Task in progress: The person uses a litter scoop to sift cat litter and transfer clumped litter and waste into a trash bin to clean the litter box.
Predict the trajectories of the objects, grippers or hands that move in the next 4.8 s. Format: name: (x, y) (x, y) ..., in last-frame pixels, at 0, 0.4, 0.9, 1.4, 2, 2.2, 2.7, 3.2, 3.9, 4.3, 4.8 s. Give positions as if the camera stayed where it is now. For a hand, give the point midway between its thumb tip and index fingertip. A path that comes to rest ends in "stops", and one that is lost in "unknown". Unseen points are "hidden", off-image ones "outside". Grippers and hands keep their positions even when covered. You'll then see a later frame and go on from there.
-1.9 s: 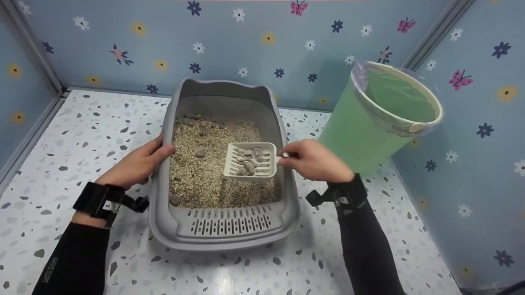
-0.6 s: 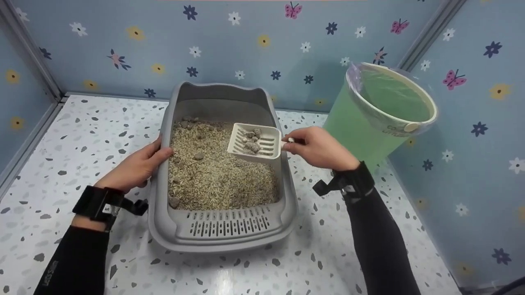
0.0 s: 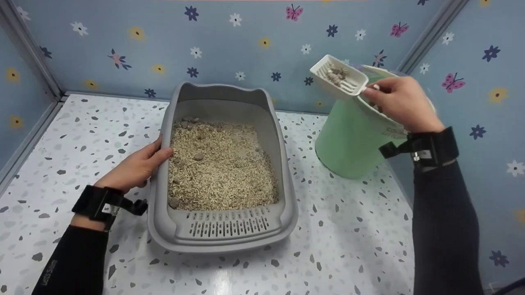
white slotted litter scoop: (339, 77) (384, 75) (387, 86) (382, 87) (384, 78) (376, 63) (255, 106) (222, 112) (203, 113) (191, 113) (189, 117)
small bunch of gray litter clumps: (336, 76) (382, 75) (383, 86) (381, 93) hidden hidden hidden hidden hidden hidden hidden
right hand: (355, 93) (396, 90) (400, 101) (407, 102) (406, 90) (395, 83) (279, 107) (235, 116) (213, 111) (199, 112) (199, 115)

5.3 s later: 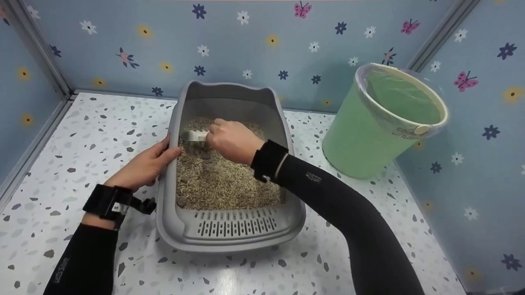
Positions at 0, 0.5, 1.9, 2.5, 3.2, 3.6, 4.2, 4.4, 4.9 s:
white slotted litter scoop: (195, 138) (214, 136) (209, 156) (197, 138) (224, 141) (193, 162) (220, 148) (225, 147) (226, 132)
right hand: (210, 137) (232, 137) (233, 154) (216, 136) (240, 131) (216, 145) (242, 130) (246, 128) (245, 120)

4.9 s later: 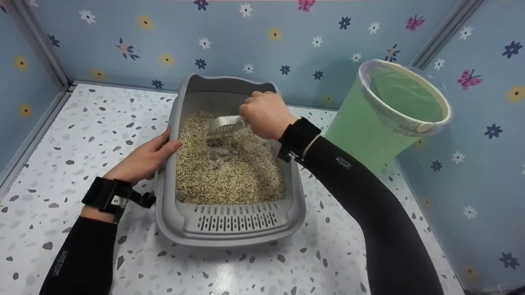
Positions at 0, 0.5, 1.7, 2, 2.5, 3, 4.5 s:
white slotted litter scoop: (226, 126) (224, 139) (254, 135) (243, 135) (245, 136) (244, 139) (227, 151)
right hand: (246, 115) (244, 128) (253, 108) (246, 102) (248, 113) (250, 115) (233, 138)

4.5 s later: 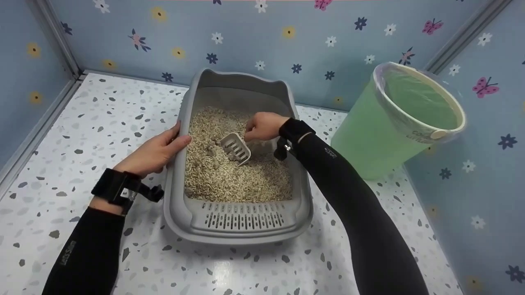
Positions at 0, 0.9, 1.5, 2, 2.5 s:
white slotted litter scoop: (235, 148) (212, 145) (207, 141) (207, 142) (221, 125)
large bunch of gray litter clumps: (223, 151) (207, 143) (208, 141) (209, 141) (227, 126)
right hand: (242, 135) (228, 140) (229, 140) (226, 140) (242, 129)

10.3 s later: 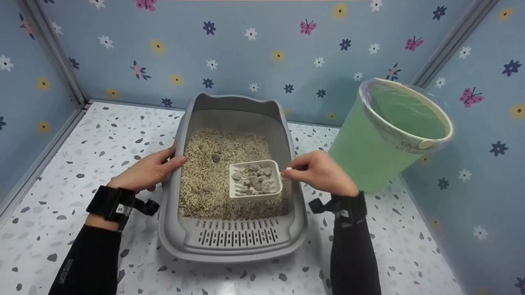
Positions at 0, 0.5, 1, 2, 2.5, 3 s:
white slotted litter scoop: (255, 179) (259, 177) (243, 181) (264, 172) hidden hidden
large bunch of gray litter clumps: (258, 178) (260, 177) (244, 181) (266, 172) hidden hidden
right hand: (275, 173) (275, 172) (269, 173) (285, 167) unknown

